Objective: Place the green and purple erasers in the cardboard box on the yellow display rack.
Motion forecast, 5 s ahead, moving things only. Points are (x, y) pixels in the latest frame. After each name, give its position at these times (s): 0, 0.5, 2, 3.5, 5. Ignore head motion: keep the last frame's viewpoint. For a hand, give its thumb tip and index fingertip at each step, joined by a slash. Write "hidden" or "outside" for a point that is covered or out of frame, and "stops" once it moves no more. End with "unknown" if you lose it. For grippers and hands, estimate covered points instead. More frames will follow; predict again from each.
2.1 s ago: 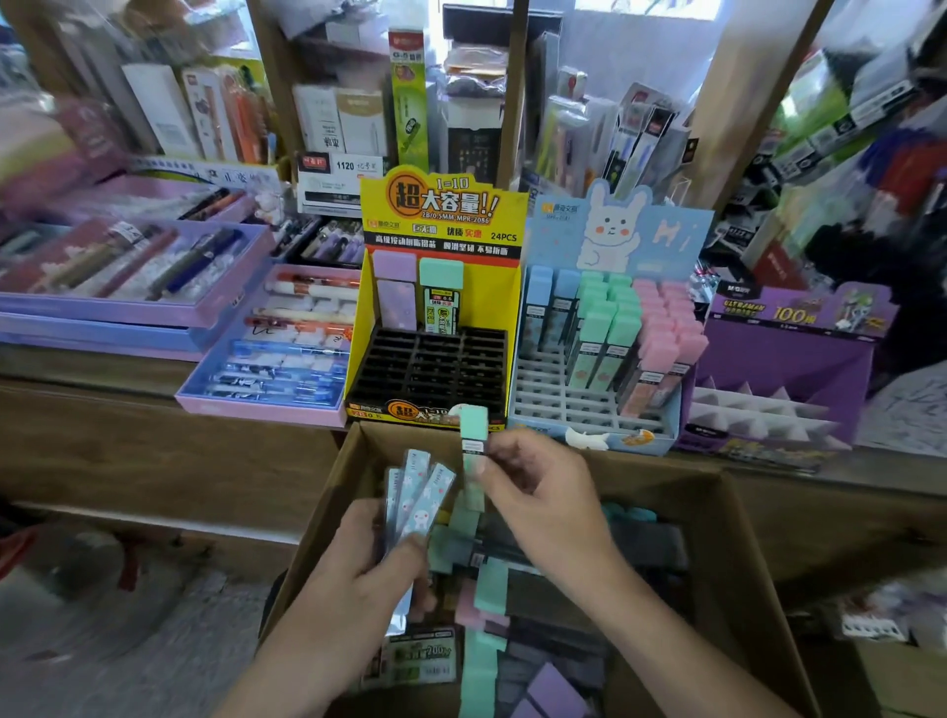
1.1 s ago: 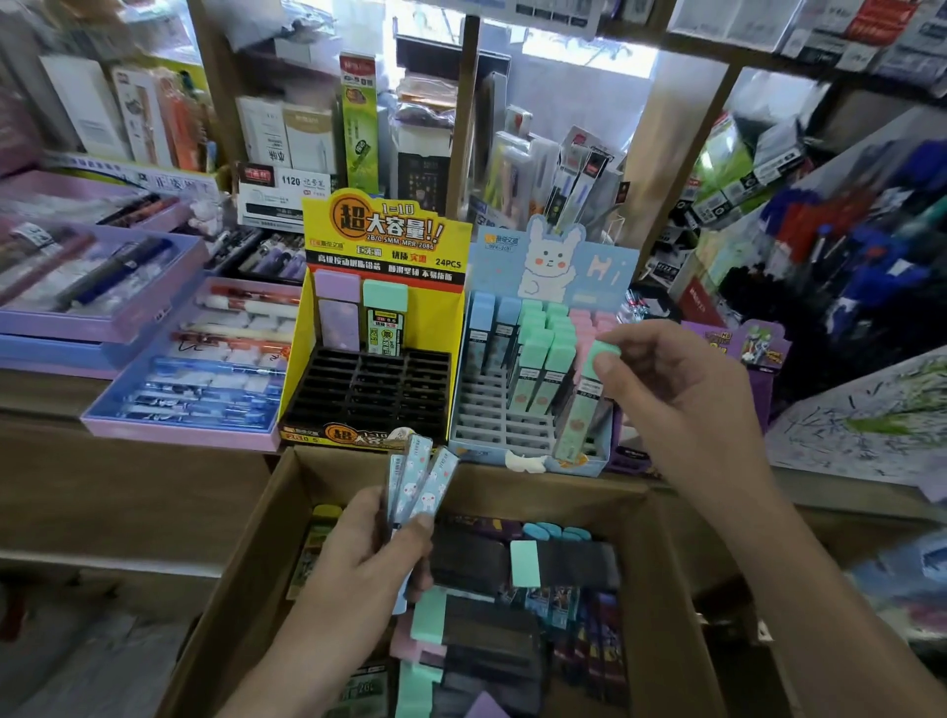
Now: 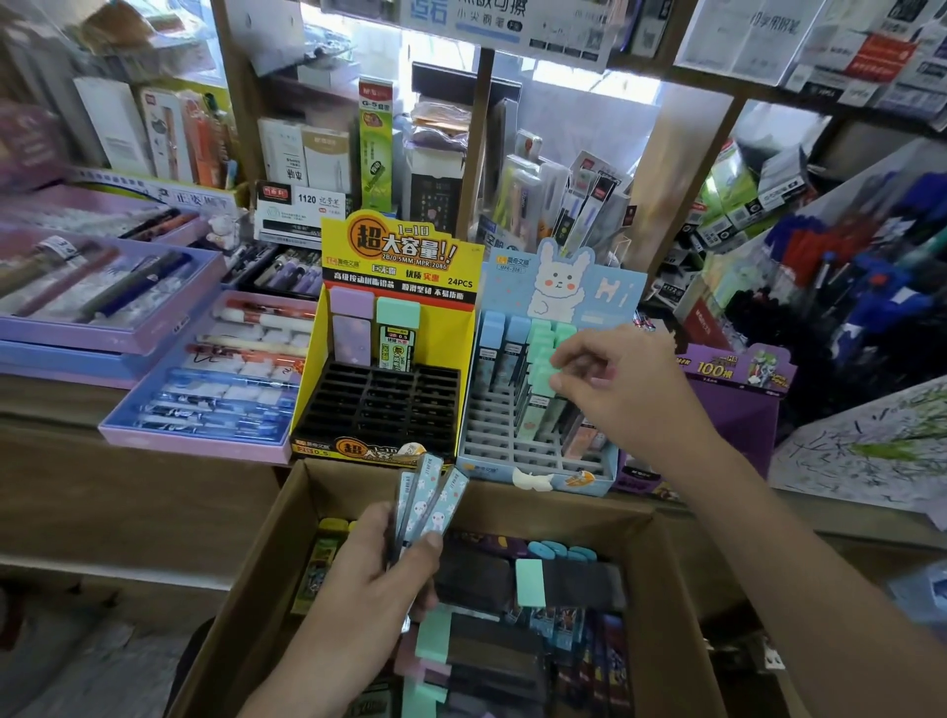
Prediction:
slim blue case: (440, 515) (450, 512) (578, 410) (562, 409) (510, 358)
slim blue case: (422, 499) (428, 498) (410, 520) stops
left hand: (435, 532)/(440, 512) (449, 530)/(453, 503) (435, 522)/(439, 533) (437, 532)/(439, 522) (434, 528)/(438, 518)
right hand: (549, 380)/(549, 375) (528, 406)/(522, 399) (576, 412)/(586, 389) (562, 381)/(560, 375) (508, 335)/(512, 327)

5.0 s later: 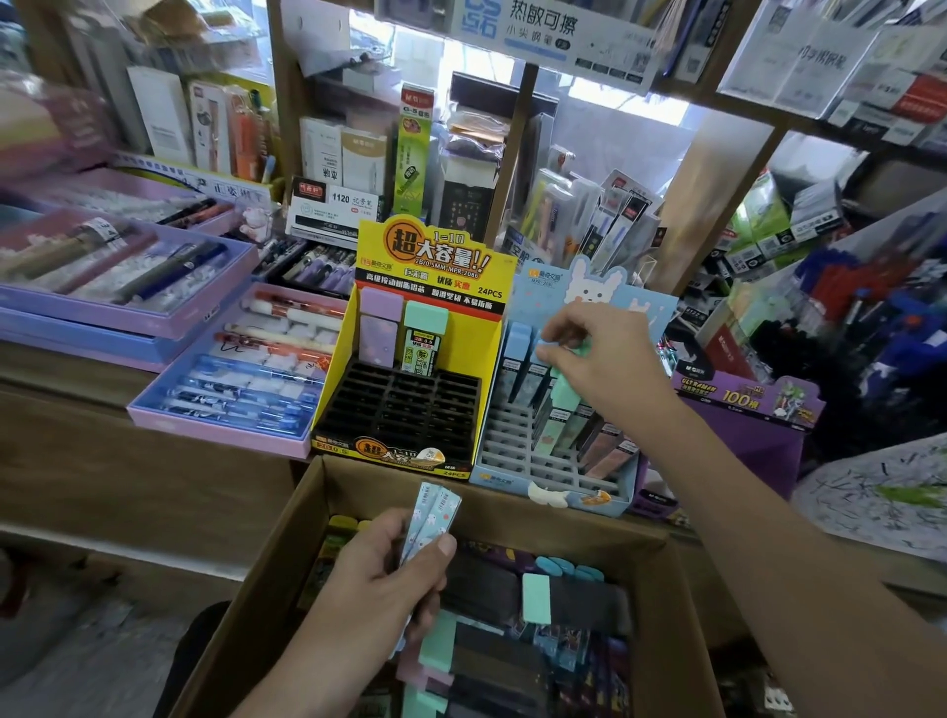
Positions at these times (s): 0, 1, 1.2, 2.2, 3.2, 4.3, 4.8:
slim blue case: (434, 530) (453, 525) (451, 512) (473, 497) (514, 381) (538, 381) (538, 381)
slim blue case: (417, 524) (434, 540) (414, 502) (407, 516) (403, 525) (421, 522) (494, 371)
wide green-capped dotted case: (574, 603) (574, 603) (574, 603) (574, 603) (574, 603) (561, 610) (555, 608)
left hand: (451, 537)/(455, 526) (470, 559)/(450, 525) (435, 535)/(424, 507) (416, 506)/(440, 532) (411, 506)/(437, 524) (442, 502)/(460, 508) (519, 368)/(516, 381)
right hand: (535, 348)/(539, 340) (463, 500)/(470, 479) (482, 515)/(489, 497) (486, 437)/(489, 430) (527, 357)/(526, 347) (529, 576)/(531, 576) (540, 588)/(543, 594)

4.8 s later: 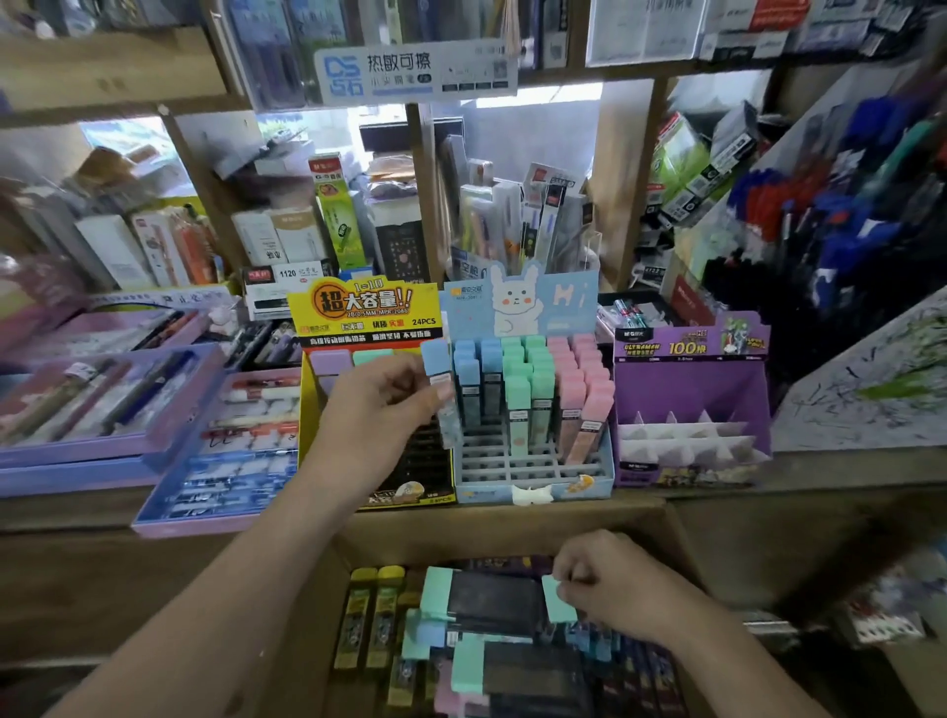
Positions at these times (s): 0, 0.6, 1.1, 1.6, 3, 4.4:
slim blue case: (442, 392) (471, 388) (470, 386) (471, 374) (456, 390) (456, 390)
wide green-capped dotted case: (571, 601) (572, 600) (571, 599) (571, 599) (559, 589) (500, 572)
wide green-capped labelled case: (481, 598) (481, 598) (481, 598) (481, 598) (474, 605) (475, 550)
left hand: (449, 386)/(446, 400) (485, 387)/(482, 378) (479, 385)/(473, 367) (476, 387)/(479, 359) (449, 636)/(447, 583) (445, 570)/(449, 549)
right hand: (554, 584)/(558, 590) (557, 583)/(557, 586) (558, 585)/(557, 588) (559, 580)/(556, 583) (562, 618)/(552, 580) (474, 576)/(457, 535)

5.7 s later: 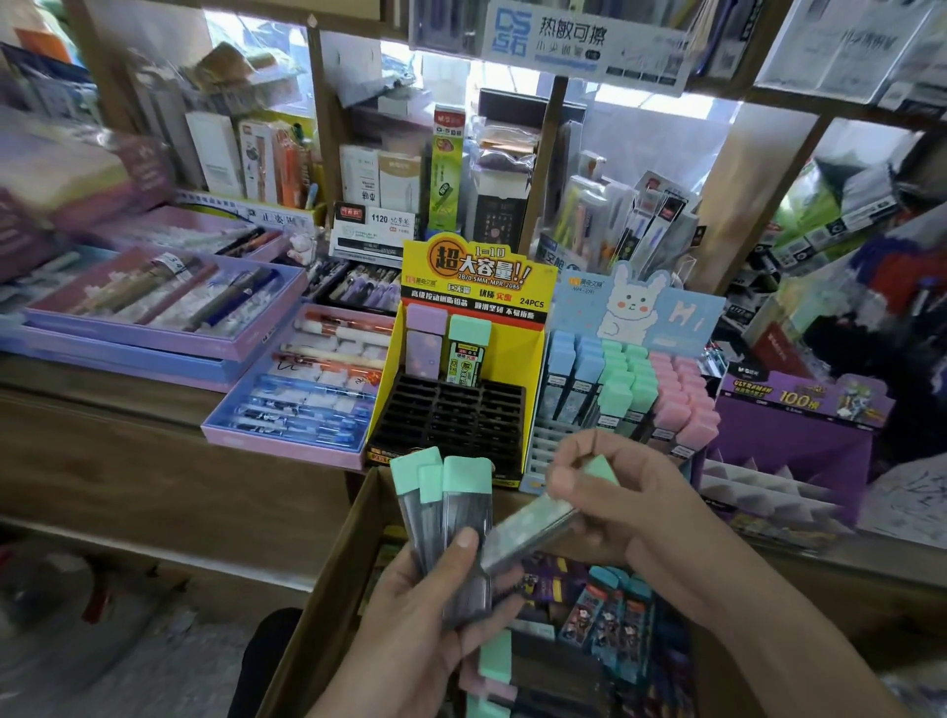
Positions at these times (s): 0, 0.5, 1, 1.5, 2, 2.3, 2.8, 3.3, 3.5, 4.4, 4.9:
wide green-capped dotted case: (545, 518) (534, 482) (519, 344) (510, 358) stops
wide green-capped labelled case: (466, 536) (455, 522) (442, 527) (446, 527) (451, 519) (447, 519) (481, 515) (515, 525) (526, 498) (465, 346) (463, 354)
wide green-capped dotted case: (434, 526) (420, 513) (408, 506) (413, 503) (414, 502) (410, 496) (449, 517) (439, 525) (426, 531) stops
wide green-capped dotted case: (413, 511) (397, 499) (386, 498) (389, 497) (387, 494) (383, 490) (423, 508) (405, 509) (391, 508) stops
left hand: (483, 552)/(485, 527) (483, 550)/(479, 517) (435, 532)/(452, 520) (434, 533)/(455, 534) (454, 526)/(464, 514) (418, 520)/(469, 516) (492, 558)/(484, 506) (489, 560)/(471, 526) (466, 548)/(464, 528) (431, 527)/(460, 516) (435, 526)/(464, 521)
right hand: (551, 482)/(552, 481) (561, 445)/(556, 416) (535, 319)/(534, 311) (519, 329)/(517, 317) (514, 339)/(510, 317) (512, 415)/(502, 411) (495, 506)/(485, 490) (524, 511)/(511, 488) (540, 491)/(543, 448) (481, 325)/(476, 314) (484, 334)/(478, 324)

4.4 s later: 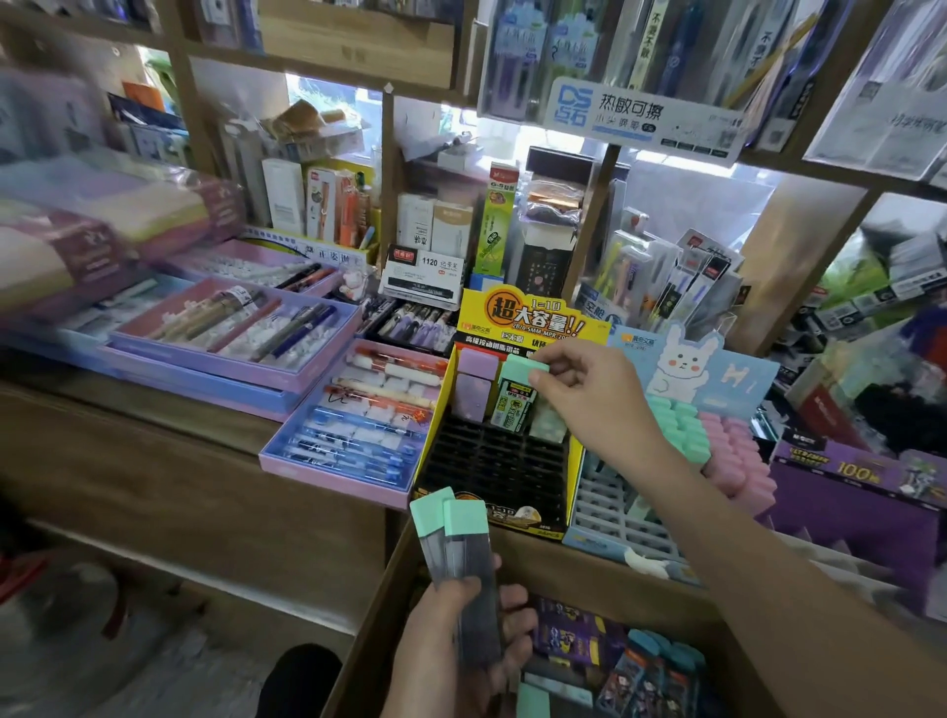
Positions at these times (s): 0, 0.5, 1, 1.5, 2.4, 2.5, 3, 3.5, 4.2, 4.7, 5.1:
wide green-capped dotted case: (473, 580) (477, 579) (476, 578) (500, 583) (546, 565) (565, 517) (570, 401) (561, 408) (560, 412) (580, 399) (580, 399)
wide green-capped dotted case: (435, 545) (437, 548) (434, 545) (468, 551) (457, 557) (459, 561) (460, 570) (463, 569) (464, 570) (475, 563) (501, 489)
left hand: (479, 575)/(507, 566) (483, 575)/(511, 572) (472, 563)/(505, 560) (503, 567)/(526, 569) (508, 579)/(516, 577) (488, 574)/(512, 578) (464, 567)/(501, 579) (465, 567)/(508, 583) (457, 558)/(516, 582) (461, 554)/(511, 571) (504, 516)/(515, 507)
right hand: (535, 374)/(530, 364) (535, 383)/(531, 373) (535, 389)/(523, 368) (551, 538)/(540, 524) (562, 522)/(555, 513) (586, 490)/(586, 474) (591, 374)/(590, 365) (580, 386)/(581, 379) (581, 388)/(578, 382) (585, 402)/(580, 369) (626, 635)/(617, 616)

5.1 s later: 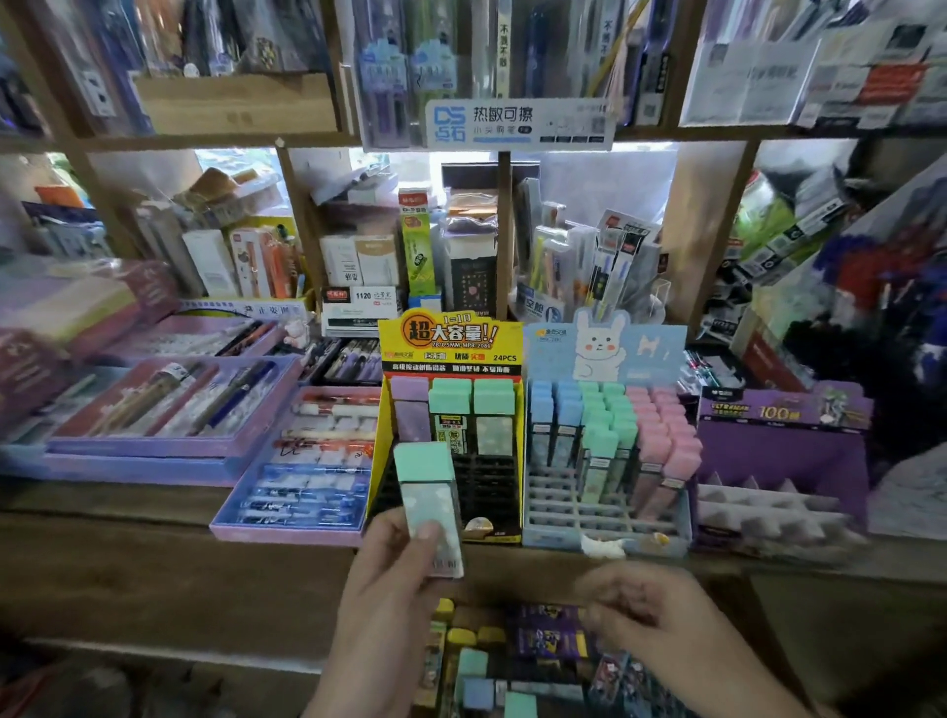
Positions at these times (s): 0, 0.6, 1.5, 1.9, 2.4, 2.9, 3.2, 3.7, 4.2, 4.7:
wide green-capped dotted case: (429, 509) (466, 411) (494, 427) stops
bunch of pink-capped cases: hidden hidden hidden hidden outside outside outside outside (533, 675) (468, 656)
wide green-capped labelled case: hidden outside outside outside outside outside outside outside (564, 640) (550, 595)
left hand: (436, 535)/(447, 524) (465, 428)/(467, 430) (480, 433)/(475, 425) (483, 443)/(467, 437) (500, 540)/(508, 522) outside/(525, 712) outside/(520, 694) (535, 716)/(517, 709) (530, 651)/(545, 653) (466, 627)/(479, 618)
right hand: (589, 623)/(573, 607) (608, 649)/(618, 639) (610, 652)/(615, 631) (612, 658)/(618, 638) (587, 676)/(577, 656) outside/(564, 685) outside/(558, 699) outside (537, 689)/(522, 641) (538, 589)/(522, 569)

